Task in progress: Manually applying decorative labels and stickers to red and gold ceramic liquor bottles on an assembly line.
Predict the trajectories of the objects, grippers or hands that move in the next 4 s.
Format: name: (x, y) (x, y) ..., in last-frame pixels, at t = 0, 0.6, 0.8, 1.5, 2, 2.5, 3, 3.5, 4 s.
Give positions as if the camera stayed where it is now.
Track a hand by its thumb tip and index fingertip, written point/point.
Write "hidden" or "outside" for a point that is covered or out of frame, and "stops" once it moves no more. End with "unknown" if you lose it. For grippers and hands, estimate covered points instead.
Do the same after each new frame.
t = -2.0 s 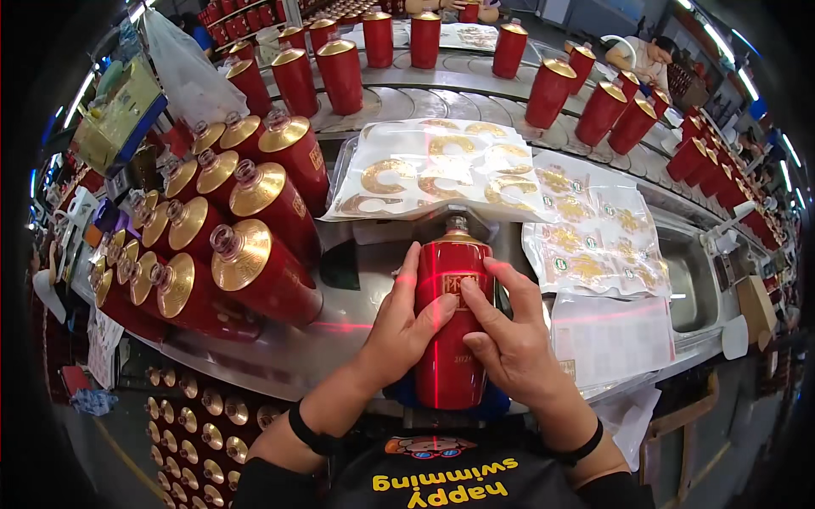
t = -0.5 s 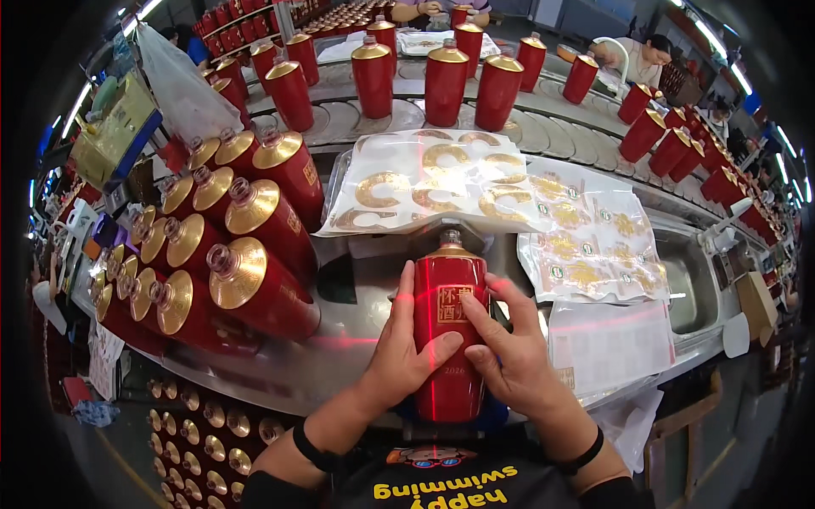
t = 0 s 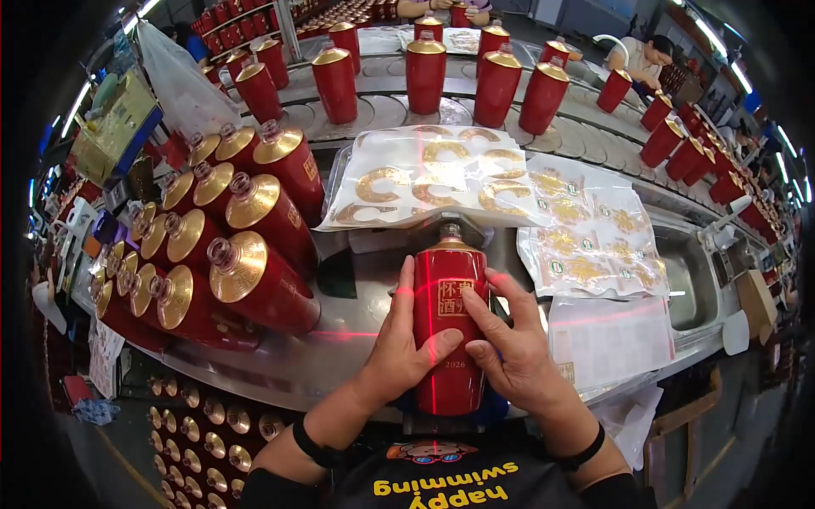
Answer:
red bottle with gold square label: (447, 323) (437, 314) (436, 313) (435, 309) (430, 317) (429, 304) stops
green squeegee card: hidden hidden hidden (453, 242) (403, 285) (505, 318) (464, 303) (473, 225) (460, 267)

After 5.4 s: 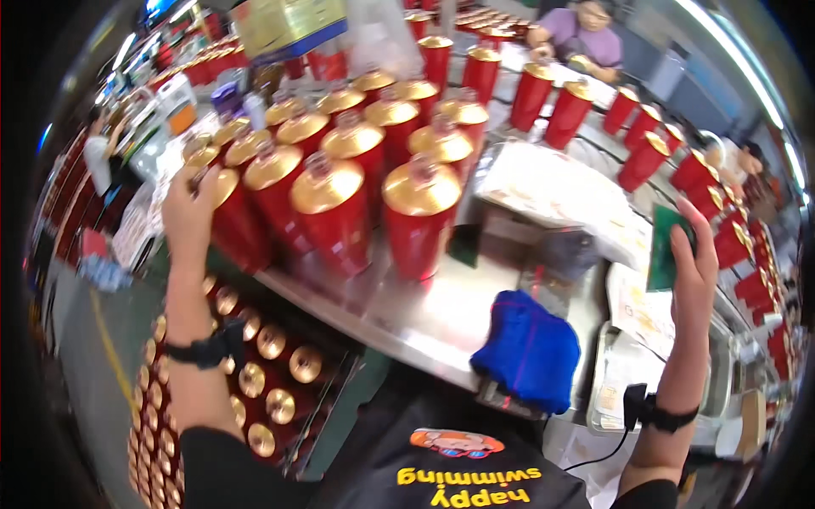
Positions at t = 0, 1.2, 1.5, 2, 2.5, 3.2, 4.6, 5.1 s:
green squeegee card: (665, 248) hidden hidden hidden (635, 238) (631, 249) hidden (628, 283)
plain red bottle with gold top: hidden (662, 162) (546, 254) (486, 286) (481, 291) (475, 292) (485, 286) (482, 286)
curved gold decal: hidden hidden hidden hidden hidden hidden (636, 228) (592, 239)
left hand: (213, 172)/(204, 173) (471, 311)/(478, 259) (537, 327)/(493, 202) (494, 333)/(446, 228) (488, 351)/(441, 240) (484, 359)/(447, 245) (492, 335)/(471, 236) (497, 276)/(475, 221)
right hand: (677, 232)/(674, 207) (695, 122)/(697, 127) (587, 199)/(601, 199) (624, 217)/(630, 225) (615, 202)/(620, 222) (624, 206)/(622, 222) (643, 226)/(642, 232) (630, 235)/(624, 241)

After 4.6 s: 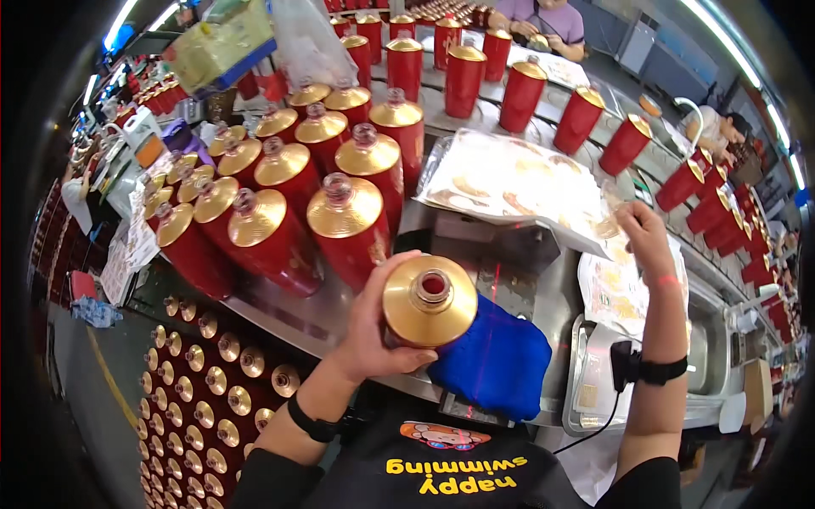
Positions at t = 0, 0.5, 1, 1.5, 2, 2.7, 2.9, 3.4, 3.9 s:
green squeegee card: hidden (601, 284) (618, 326) (614, 342) (579, 340) (512, 334) (505, 318) (501, 304) (505, 295)
plain red bottle with gold top: (427, 305) (421, 307) (448, 303) (433, 302) (414, 317) (423, 316) (425, 315) stops
curved gold decal: (611, 219) (555, 239) (596, 287) (598, 306) (518, 263) (465, 296) (455, 294) (443, 302) (439, 306)
left hand: (439, 358)/(410, 251) (431, 296)/(411, 235) (420, 210)/(464, 226) (414, 244)/(438, 218) (403, 347)/(417, 249) (389, 355)/(406, 256) (403, 324)/(404, 261) (395, 302)/(381, 291) (384, 310)/(378, 292)
right hand: (619, 216)/(618, 222) (598, 230)/(592, 238) (631, 276)/(623, 279) (628, 295)/(619, 299) (547, 252)/(539, 253) (501, 276)/(491, 282) (501, 257)/(477, 254) (457, 305)/(458, 278) (469, 301)/(472, 288)

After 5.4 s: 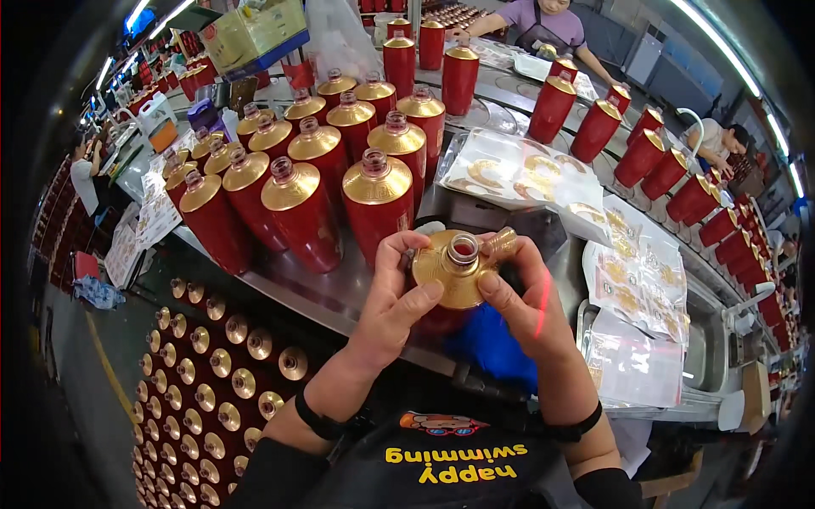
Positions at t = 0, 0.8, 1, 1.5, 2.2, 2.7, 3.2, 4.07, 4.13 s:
left hand: (437, 285)/(425, 237) (427, 274)/(429, 239) (427, 272)/(426, 239) (438, 281)/(427, 240) (425, 254)/(428, 229) (429, 247)/(435, 229) (438, 268)/(434, 230) (472, 324)/(428, 254) (480, 324)/(429, 247)

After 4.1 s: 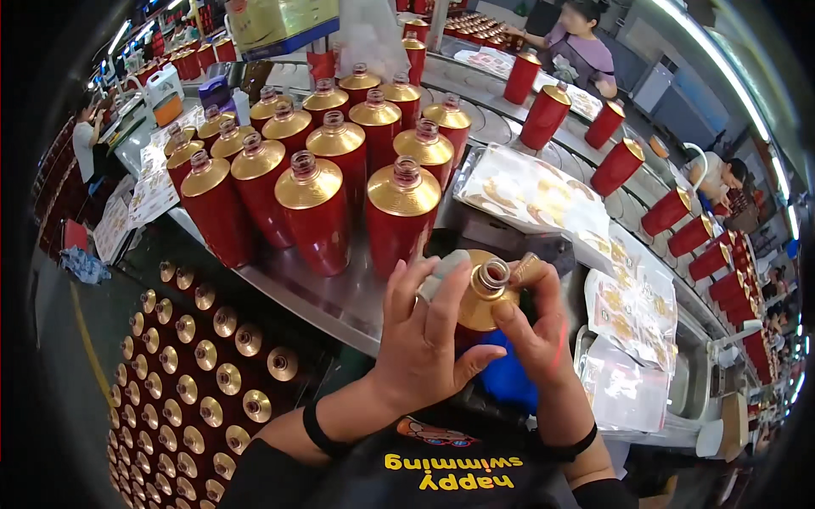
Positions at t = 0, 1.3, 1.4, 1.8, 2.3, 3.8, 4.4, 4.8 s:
green squeegee card: (526, 307) (536, 324) (537, 324) (540, 304) (540, 306) (540, 301) (541, 300) (522, 302)
curved gold decal: (485, 302) (501, 297) (501, 297) (497, 293) (494, 297) (489, 290) (488, 294) (478, 298)
left hand: (499, 352)/(462, 273) (496, 322)/(451, 248) (494, 321)/(450, 247) (495, 324)/(458, 244) (497, 326)/(447, 239) (486, 309)/(468, 239) (494, 316)/(465, 247) (481, 312)/(461, 238)
right hand: (494, 307)/(515, 282) (521, 300)/(521, 281) (522, 300)/(520, 280) (514, 295)/(513, 272) (515, 298)/(514, 277) (512, 295)/(514, 283) (514, 293)/(516, 289) (517, 269)/(501, 254)

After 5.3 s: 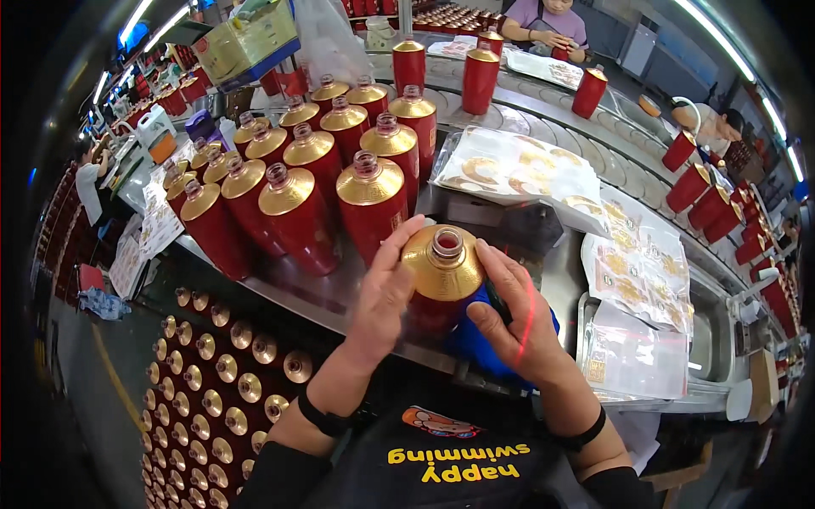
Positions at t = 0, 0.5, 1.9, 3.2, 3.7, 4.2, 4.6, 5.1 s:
green squeegee card: (498, 303) (497, 304) (494, 308) (493, 307) (495, 308) (487, 291) (491, 282) hidden
left hand: (408, 263)/(420, 222) (440, 272)/(431, 223) (445, 275)/(442, 222) (440, 274)/(443, 217) (449, 282)/(438, 219) (418, 272)/(419, 227) (409, 264)/(426, 227) (422, 258)/(438, 228)
right hand: (469, 310)/(481, 247) (468, 306)/(480, 248) (467, 308)/(477, 253) (467, 307)/(477, 253) (468, 307)/(476, 254) (449, 290)/(463, 234) (455, 283)/(462, 238) (466, 276)/(469, 244)

